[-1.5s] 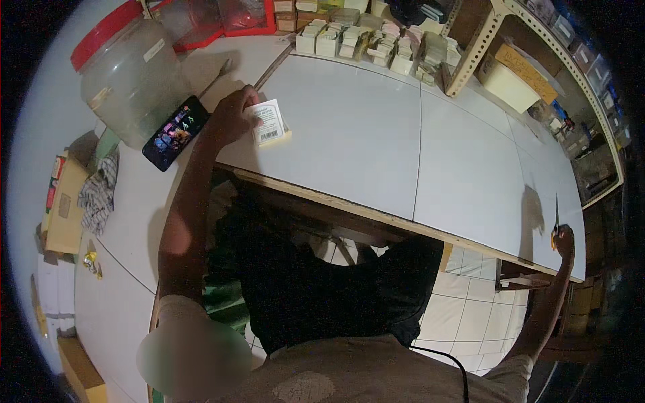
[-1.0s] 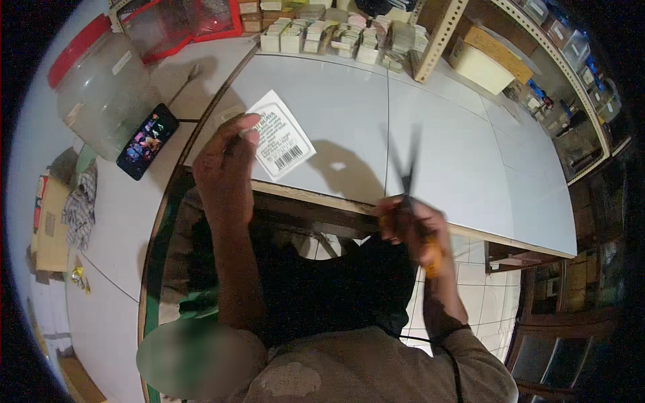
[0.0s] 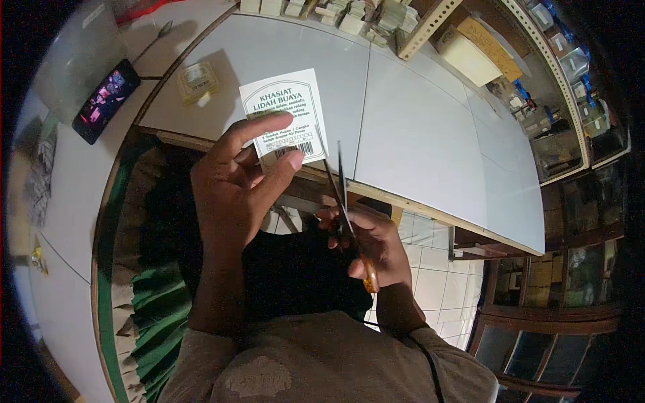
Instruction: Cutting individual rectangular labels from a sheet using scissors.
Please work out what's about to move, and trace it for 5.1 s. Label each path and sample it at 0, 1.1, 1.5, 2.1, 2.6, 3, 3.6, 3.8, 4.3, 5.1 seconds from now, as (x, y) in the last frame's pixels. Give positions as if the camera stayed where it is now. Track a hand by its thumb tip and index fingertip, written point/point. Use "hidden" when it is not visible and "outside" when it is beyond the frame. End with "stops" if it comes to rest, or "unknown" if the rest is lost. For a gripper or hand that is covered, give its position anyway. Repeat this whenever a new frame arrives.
orange-handled scissors: (348, 220) (346, 215) (346, 214) (347, 211) (346, 211) (346, 212) (341, 204) (340, 202) (341, 202) (342, 193)
white label with green print and barcode: (284, 119) (301, 134) (300, 135) (303, 136) (304, 138) (304, 138) (302, 134) (301, 134) (303, 136) (309, 142)
left hand: (296, 158)/(286, 120) (309, 168)/(300, 130) (310, 168)/(300, 130) (311, 170)/(305, 132) (314, 172)/(302, 135) (315, 172)/(304, 134) (311, 165)/(305, 132) (311, 164)/(305, 131) (313, 164)/(307, 133) (317, 169)/(314, 139)
right hand: (341, 275)/(329, 210) (334, 261)/(326, 205) (335, 262)/(327, 207) (336, 260)/(327, 209) (345, 258)/(328, 203) (333, 256)/(328, 209) (325, 252)/(328, 205) (323, 249)/(328, 203) (322, 244)/(328, 206) (327, 225)/(330, 200)

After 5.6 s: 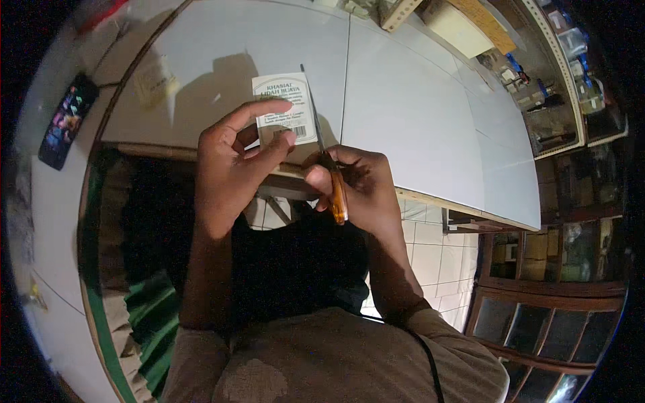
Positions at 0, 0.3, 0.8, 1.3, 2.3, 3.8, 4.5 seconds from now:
orange-handled scissors: (324, 153) (355, 131) (332, 196) (339, 197) (363, 151) (332, 196) (328, 200)
white label with green print and barcode: (283, 110) (266, 101) (266, 116) (287, 128) (269, 117) (280, 124) (282, 124)
left hand: (290, 135)/(289, 108) (263, 119)/(263, 103) (259, 135)/(256, 112) (283, 147)/(281, 122) (270, 127)/(270, 109) (293, 161)/(287, 123) (297, 159)/(290, 119)
right hand: (303, 176)/(312, 173) (387, 147)/(325, 154) (318, 256)/(317, 198) (320, 247)/(321, 200) (387, 157)/(331, 162) (314, 242)/(309, 205) (312, 252)/(307, 205)

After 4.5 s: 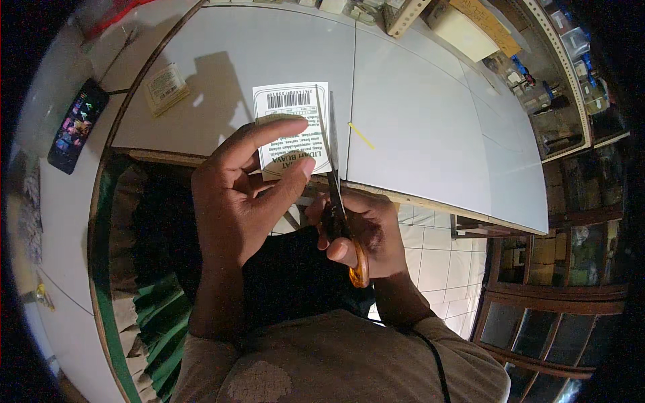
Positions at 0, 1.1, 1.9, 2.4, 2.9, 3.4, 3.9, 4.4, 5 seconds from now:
orange-handled scissors: (338, 205) (331, 200) (333, 185) (340, 161) (377, 155) (352, 182) (349, 197) (348, 194) (345, 192)
white label with green print and barcode: (292, 130) (290, 128) (294, 134) (299, 130) (286, 117) (286, 125) (285, 126) (290, 130) (290, 128)
left hand: (307, 165)/(299, 125) (305, 163)/(298, 126) (308, 164)/(302, 130) (307, 157)/(304, 129) (273, 134)/(276, 115) (282, 144)/(285, 121) (288, 149)/(283, 124) (295, 151)/(292, 127) (294, 148)/(292, 125)
right hand: (321, 255)/(317, 209) (305, 253)/(314, 214) (308, 229)/(319, 205) (320, 188)/(320, 183) (418, 172)/(343, 169) (342, 225)/(337, 197) (339, 248)/(338, 209) (334, 246)/(331, 200) (328, 245)/(331, 205)

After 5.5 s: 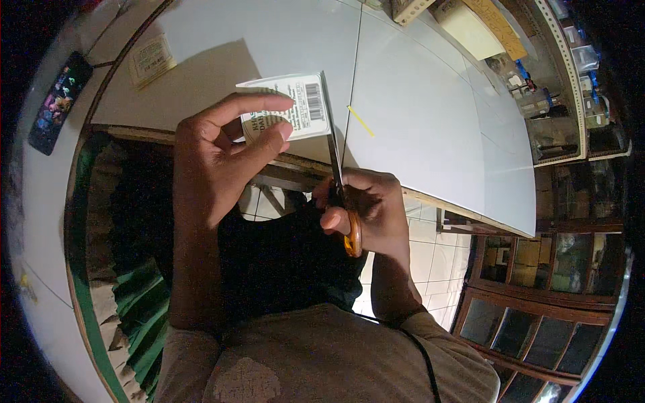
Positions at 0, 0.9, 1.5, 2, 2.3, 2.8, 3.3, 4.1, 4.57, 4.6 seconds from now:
orange-handled scissors: (339, 176) (366, 149) (356, 182) (358, 177) (355, 176) (395, 135) (354, 161) stops
white label with green print and barcode: (284, 107) (271, 98) (295, 120) (300, 116) (298, 117) (280, 92) (295, 105) stops
left hand: (286, 129)/(287, 106) (273, 118)/(276, 105) (294, 150)/(294, 125) (306, 146)/(298, 127) (302, 145)/(301, 121) (279, 114)/(280, 97) (301, 132)/(298, 111) (303, 134)/(298, 114) (298, 127)/(299, 107) (299, 126)/(299, 106)
right hand: (314, 225)/(323, 193) (358, 194)/(336, 161) (346, 261)/(328, 189) (343, 254)/(331, 180) (341, 250)/(331, 182) (361, 152)/(374, 139) (337, 229)/(336, 178) (338, 229)/(340, 180) (334, 227)/(345, 186) (333, 227)/(345, 186)

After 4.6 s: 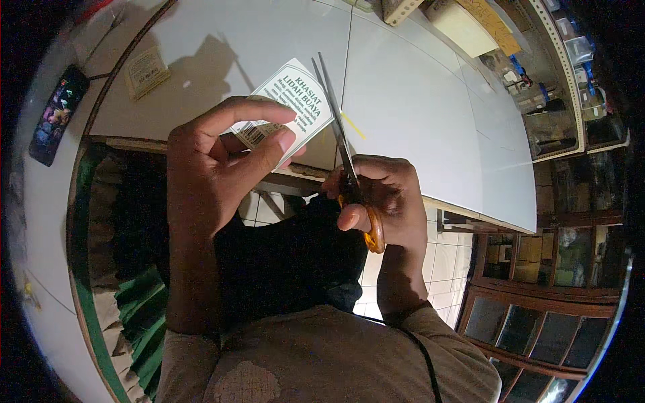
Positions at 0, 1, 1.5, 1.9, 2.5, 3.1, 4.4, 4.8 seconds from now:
orange-handled scissors: (347, 161) (353, 138) (344, 152) (342, 153) (357, 141) (344, 156) (341, 157) (341, 152)
left hand: (288, 132)/(288, 112) (277, 125)/(273, 100) (286, 130)/(284, 105) (285, 129)/(286, 104) (282, 127)/(283, 103) (269, 123)/(267, 104) (280, 131)/(282, 108) (270, 126)/(272, 105)
right hand: (326, 230)/(338, 189) (367, 172)/(327, 165) (329, 206)/(327, 172) (325, 207)/(327, 173) (333, 186)/(338, 162) (328, 205)/(325, 163) (329, 217)/(327, 171) (327, 217)/(333, 172)

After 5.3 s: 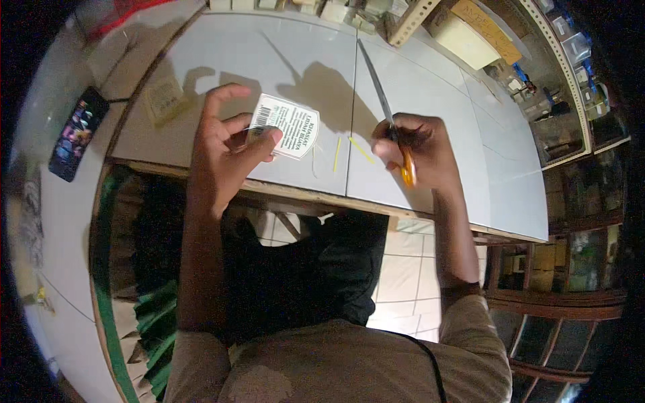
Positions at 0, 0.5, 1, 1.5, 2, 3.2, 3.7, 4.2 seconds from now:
orange-handled scissors: (390, 121) (376, 76) (380, 72) (389, 76) (384, 79) (396, 73) (390, 80) (395, 81)
white label with green print and barcode: (284, 126) (272, 65) (255, 66) (255, 66) (255, 66) hidden hidden hidden
white label with green print and barcode: (165, 99) (165, 99) (165, 99) (156, 102) (262, 10) (363, 35) (372, 31) (375, 39)
left hand: (277, 130)/(252, 95) (274, 61)/(272, 44) (239, 66)/(231, 51) (157, 99)/(150, 77) (240, 8)/outside (333, 50)/(342, 40) (345, 49)/(353, 34) (348, 55)/(358, 40)
right hand: (371, 148)/(377, 143) (356, 85)/(365, 92) (365, 84)/(378, 79) (374, 79)/(388, 86) (374, 100)/(382, 94) (398, 93)/(374, 91) (397, 103)/(368, 98) (391, 100)/(378, 108)

